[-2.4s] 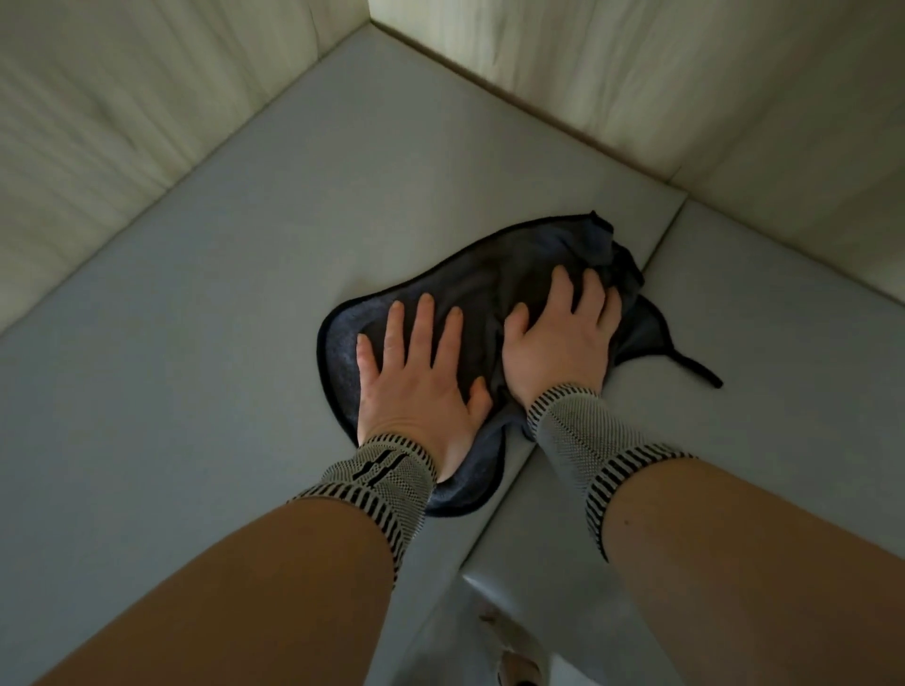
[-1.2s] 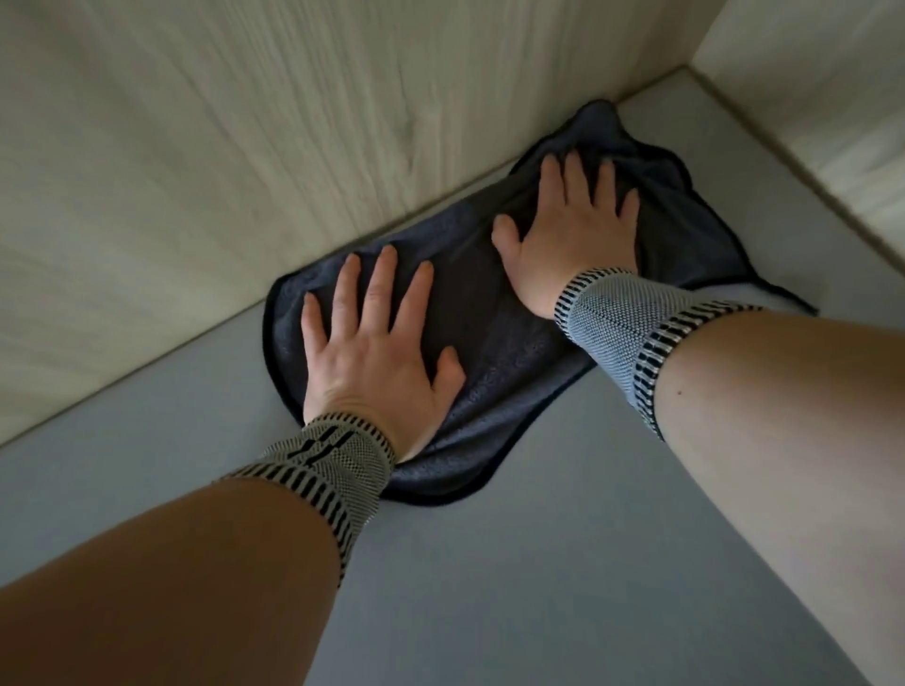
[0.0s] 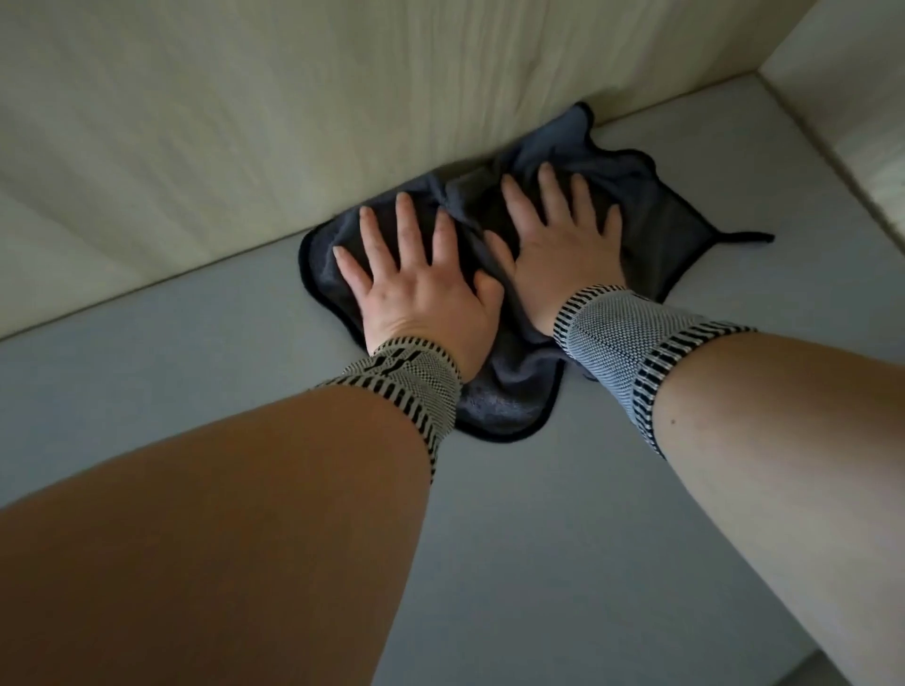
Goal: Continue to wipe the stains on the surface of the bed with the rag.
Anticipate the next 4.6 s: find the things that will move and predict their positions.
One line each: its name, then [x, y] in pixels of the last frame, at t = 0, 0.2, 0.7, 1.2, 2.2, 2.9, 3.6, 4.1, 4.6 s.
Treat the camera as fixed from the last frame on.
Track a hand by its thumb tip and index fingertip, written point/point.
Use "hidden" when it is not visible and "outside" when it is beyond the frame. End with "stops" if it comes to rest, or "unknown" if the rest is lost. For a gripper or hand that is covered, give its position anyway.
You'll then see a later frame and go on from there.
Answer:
dark gray rag: [492, 269] [458, 301] [538, 386] [615, 439] outside [550, 508] outside [351, 407] [341, 330]
left hand: [482, 268]/[435, 201] [446, 314]/[395, 243] [520, 414]/[446, 330] [611, 479]/[553, 365] outside/[458, 670] [539, 582]/[471, 448] outside [321, 434]/[271, 323] [305, 354]/[258, 257]
right hand: [489, 228]/[507, 170] [452, 270]/[465, 207] [555, 347]/[593, 270] [657, 389]/[723, 339] [531, 602]/[569, 497] [570, 434]/[605, 356] outside/[462, 584] [355, 348]/[417, 270] [353, 255]/[403, 198]

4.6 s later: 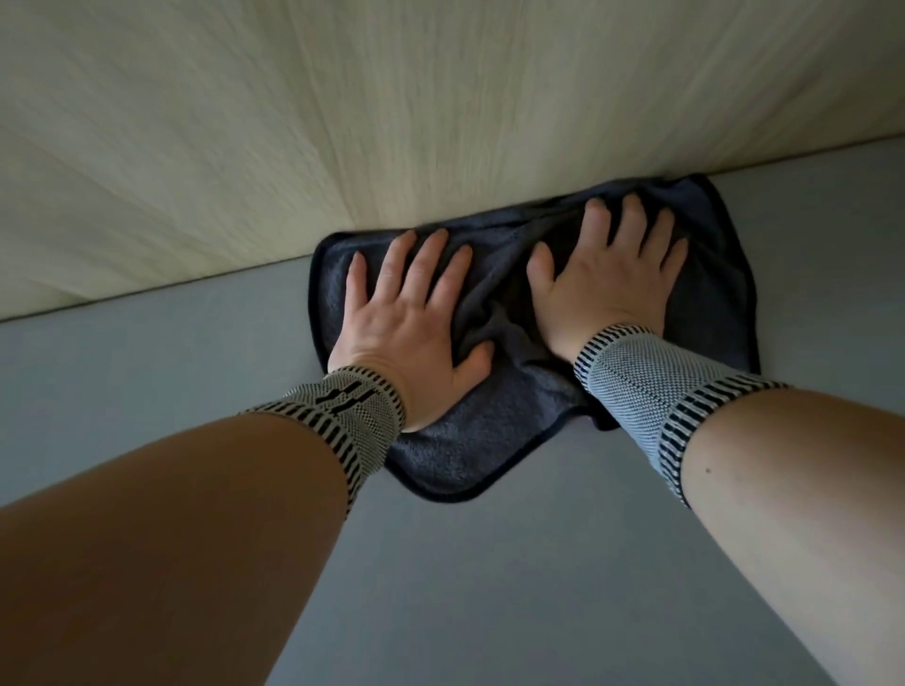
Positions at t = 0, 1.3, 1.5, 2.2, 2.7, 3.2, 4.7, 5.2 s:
dark gray rag: [516, 318] [244, 481] [238, 540] [354, 528] [366, 407] [351, 478] outside [265, 647]
left hand: [494, 338]/[459, 236] [237, 561]/[153, 463] [247, 650]/[150, 563] [316, 483]/[272, 400] [336, 360]/[278, 281] [326, 490]/[258, 408] outside [221, 601]/[163, 499]
right hand: [540, 248]/[597, 198] [254, 418]/[263, 350] [287, 585]/[336, 537] [378, 462]/[446, 391] [373, 324]/[418, 246] [365, 479]/[399, 376] outside/[363, 665] [259, 571]/[325, 468]

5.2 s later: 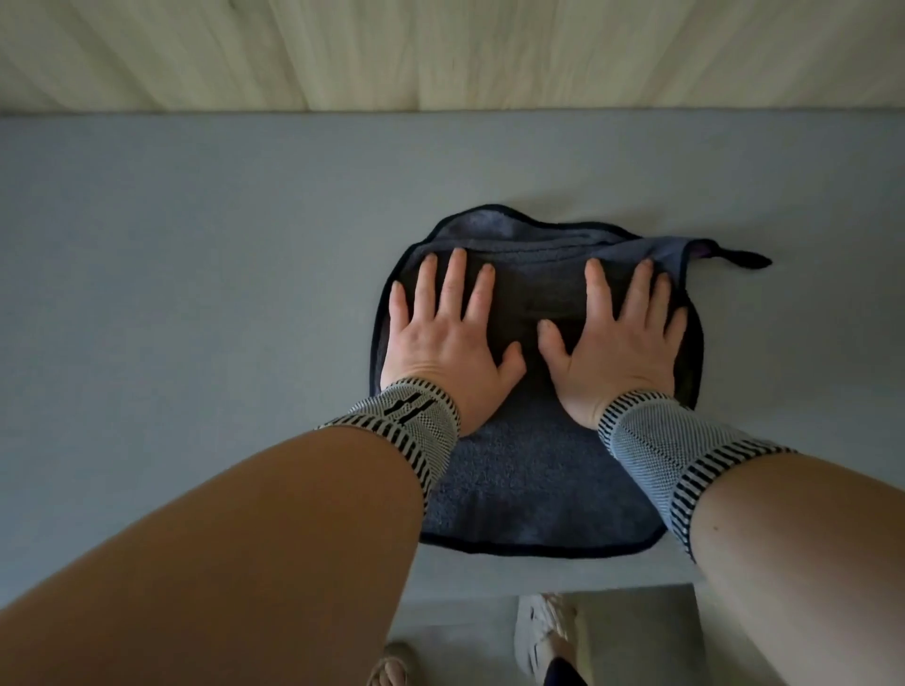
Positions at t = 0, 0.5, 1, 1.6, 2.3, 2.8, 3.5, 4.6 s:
dark gray rag: [534, 385] [579, 233] [581, 235] [412, 225] [441, 225] [536, 312] [339, 491] [323, 238]
left hand: [520, 334]/[483, 253] [569, 192]/[535, 122] [572, 187]/[540, 121] [384, 168]/[359, 107] [414, 200]/[349, 148] [516, 307]/[469, 238] [309, 528]/[273, 422] [294, 174]/[261, 111]
right hand: [546, 321]/[600, 258] [589, 176]/[635, 116] [593, 176]/[626, 123] [418, 157]/[452, 127] [447, 194]/[455, 145] [554, 309]/[577, 246] [345, 517]/[395, 434] [311, 164]/[357, 125]

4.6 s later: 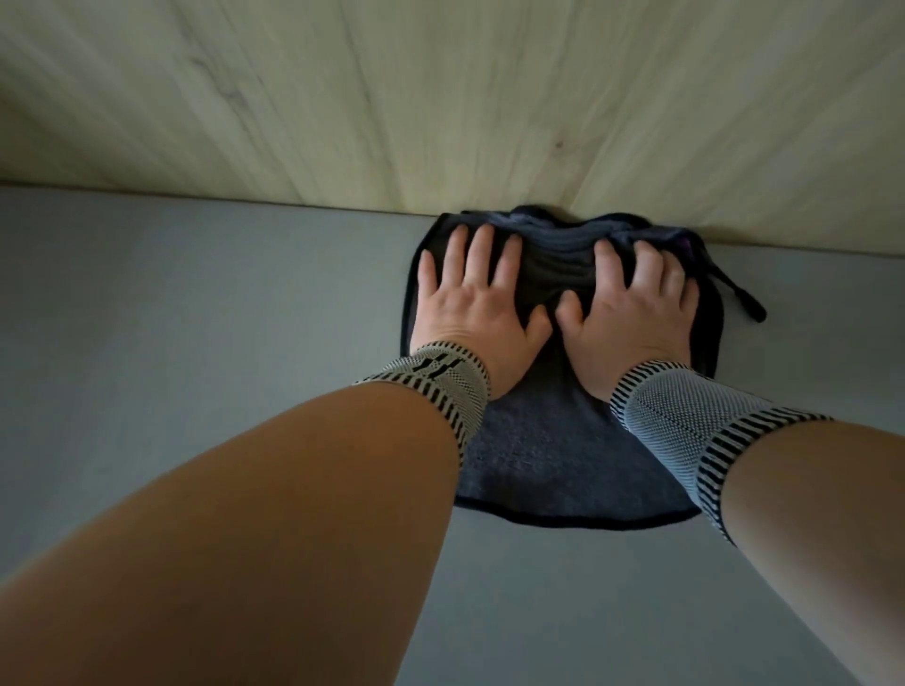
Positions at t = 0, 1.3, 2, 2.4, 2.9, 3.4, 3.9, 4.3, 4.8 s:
dark gray rag: [559, 368] [4, 356] outside [124, 577] [553, 544] outside [471, 678] [55, 627] outside
left hand: [544, 300]/[511, 223] outside outside [97, 594]/outside [536, 523]/[470, 449] outside/[720, 634] outside/[447, 658] outside outside
right hand: [565, 292]/[606, 244] outside outside [99, 579]/[122, 462] [564, 534]/[605, 444] outside/[809, 647] outside/[523, 677] outside/[121, 615] outside

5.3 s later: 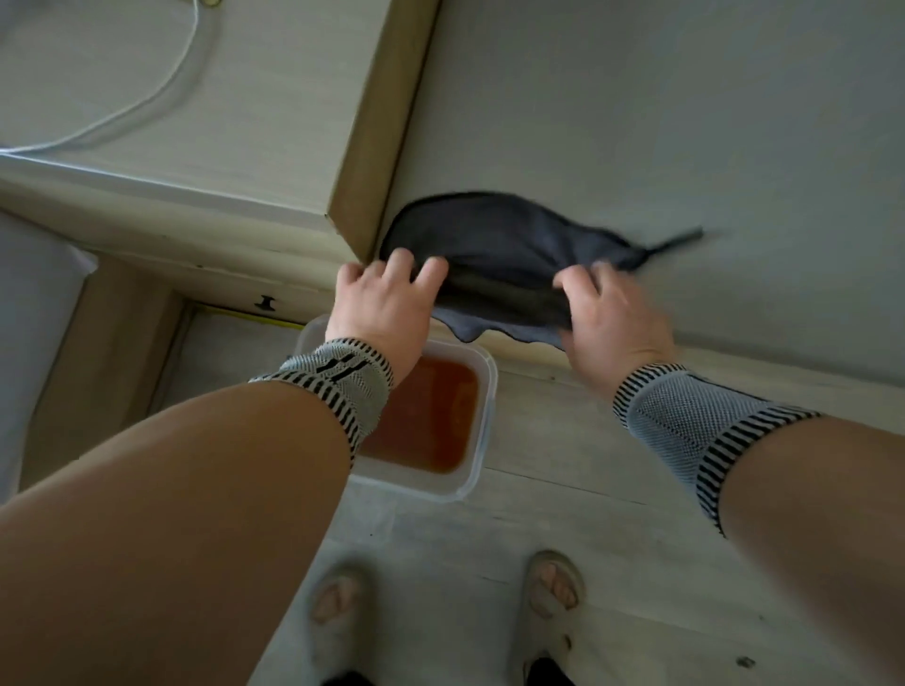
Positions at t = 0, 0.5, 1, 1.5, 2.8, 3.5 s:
dark gray rag: [498, 269] [364, 439] [386, 408] [403, 387] [383, 380] [398, 391]
left hand: [408, 297]/[433, 249] [272, 403]/[296, 387] [326, 387]/[331, 373] [365, 389]/[363, 368] [400, 356]/[408, 367] [388, 359]/[380, 368]
right hand: [567, 317]/[560, 281] [441, 429]/[442, 434] [434, 405]/[443, 381] [429, 405]/[442, 379] [377, 363]/[368, 373] [417, 381]/[410, 375]

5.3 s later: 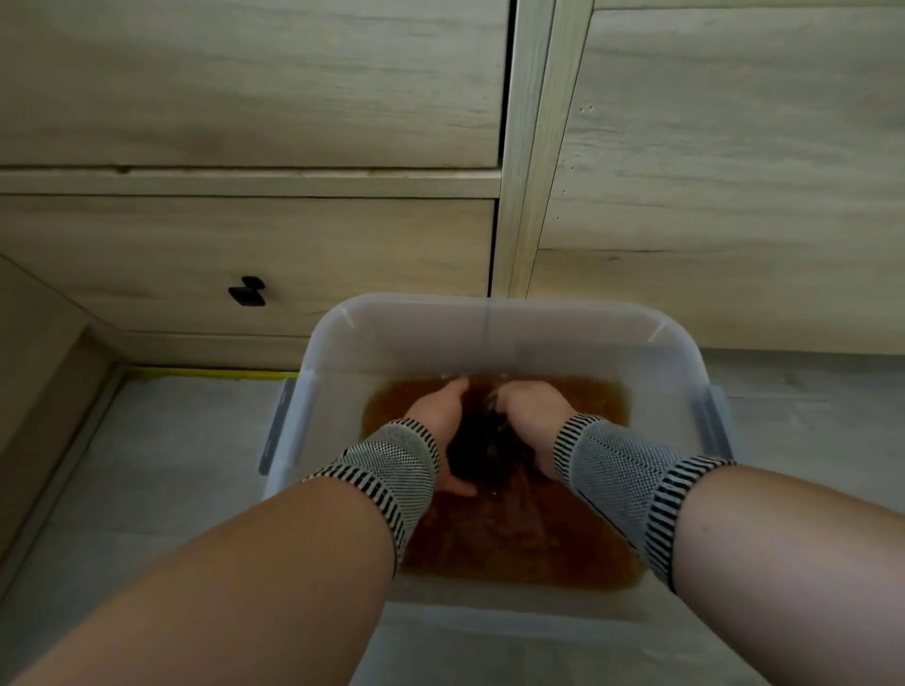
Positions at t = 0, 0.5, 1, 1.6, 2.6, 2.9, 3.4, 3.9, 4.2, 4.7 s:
dark gray rag: [489, 443] [476, 431] [472, 418] [491, 419] [526, 395] [464, 423] [515, 406] [473, 412] [498, 421] [499, 413]
left hand: [466, 383]/[464, 416] [441, 376]/[430, 406] [483, 358]/[505, 401] [461, 378]/[460, 426] [525, 418]/[494, 379] [501, 379]/[499, 407] [503, 414]/[492, 388] [524, 390]/[526, 431] [513, 460]/[494, 456] [500, 425]/[486, 391]
right hand: [498, 400]/[484, 415] [502, 406]/[513, 416] [460, 351]/[458, 378] [501, 396]/[486, 390] [517, 377]/[530, 375] [503, 437]/[463, 336] [521, 421]/[525, 424] [512, 406]/[476, 309] [499, 417]/[499, 375] [502, 444]/[494, 412]

